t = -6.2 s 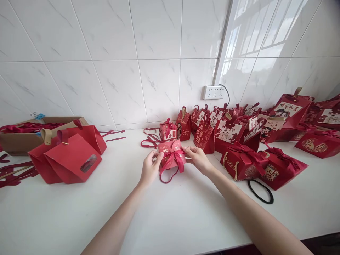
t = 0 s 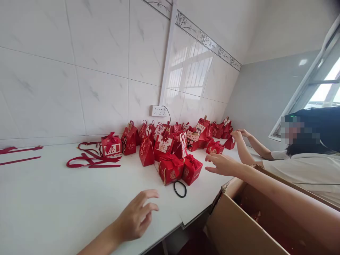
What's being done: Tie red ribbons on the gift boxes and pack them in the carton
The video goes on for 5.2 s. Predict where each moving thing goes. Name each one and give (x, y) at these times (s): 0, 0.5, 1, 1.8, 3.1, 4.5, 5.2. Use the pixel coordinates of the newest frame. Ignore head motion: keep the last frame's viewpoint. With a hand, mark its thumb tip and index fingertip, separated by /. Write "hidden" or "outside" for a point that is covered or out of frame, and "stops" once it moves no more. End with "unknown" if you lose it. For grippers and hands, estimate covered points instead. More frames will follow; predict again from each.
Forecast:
red gift box with plain lid and bow: (192, 169) (190, 169) (168, 136) (113, 173) (123, 169) (126, 170) (119, 170)
left hand: (147, 212)/(158, 214) (125, 201)/(132, 202) (126, 197)/(133, 186) (107, 174)/(105, 164) (112, 183)/(106, 192) (117, 181)/(111, 190) (103, 170)/(103, 164)
right hand: (206, 167)/(206, 163) (190, 170)/(191, 157) (171, 148)/(168, 125) (119, 187)/(117, 161) (131, 167)/(137, 169) (137, 159)/(140, 164) (132, 164)/(135, 169)

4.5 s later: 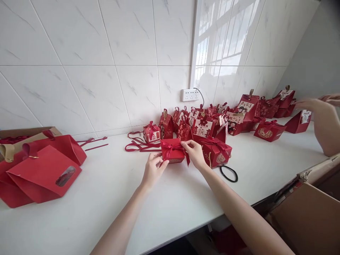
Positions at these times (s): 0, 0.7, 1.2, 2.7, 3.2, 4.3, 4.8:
left hand: (167, 160)/(164, 167) (156, 151)/(153, 146) (158, 153)/(156, 155) (159, 155)/(161, 157) (162, 157)/(160, 155) (158, 153)/(160, 159) (158, 153)/(158, 156)
right hand: (182, 142)/(183, 146) (179, 146)/(181, 150) (177, 148)/(179, 152) (180, 144)/(182, 148) (180, 144)/(183, 148) (179, 144)/(180, 151) (179, 150)/(179, 148)

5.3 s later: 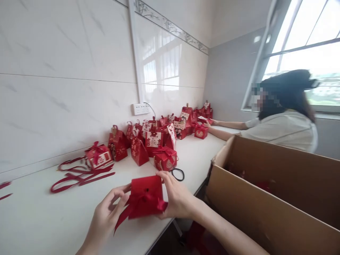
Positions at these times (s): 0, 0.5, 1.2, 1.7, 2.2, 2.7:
red gift box with plain lid and bow: (146, 197) outside (304, 197) (304, 220) outside outside
left hand: (129, 194)/(125, 202) (188, 198)/(195, 184) (219, 159)/(216, 149) (224, 156)/(216, 149) (220, 158)/(218, 148) (222, 156)/(220, 148)
right hand: (158, 217)/(154, 172) (333, 184)/outside (320, 204)/(306, 188) (314, 237)/(305, 211) outside/(316, 242) (305, 245)/(302, 245)

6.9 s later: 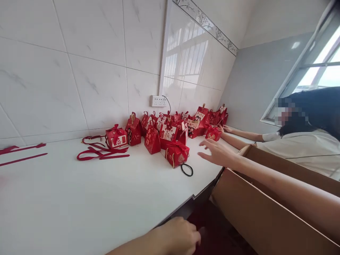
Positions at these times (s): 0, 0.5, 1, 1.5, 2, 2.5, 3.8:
red gift box with bow and gold rope handle: (177, 154) (173, 156) (179, 148) (120, 157) (121, 165) (123, 165) (125, 167)
left hand: (191, 251)/(195, 251) (191, 231)/(192, 224) (192, 206)/(195, 206) (100, 159)/(102, 154) (122, 165)/(109, 156) (124, 164)/(111, 156) (128, 165)/(113, 157)
right hand: (198, 155)/(198, 150) (174, 154)/(181, 145) (178, 157)/(186, 144) (133, 169)/(121, 148) (128, 171)/(128, 150) (133, 155)/(137, 157) (135, 157)/(143, 162)

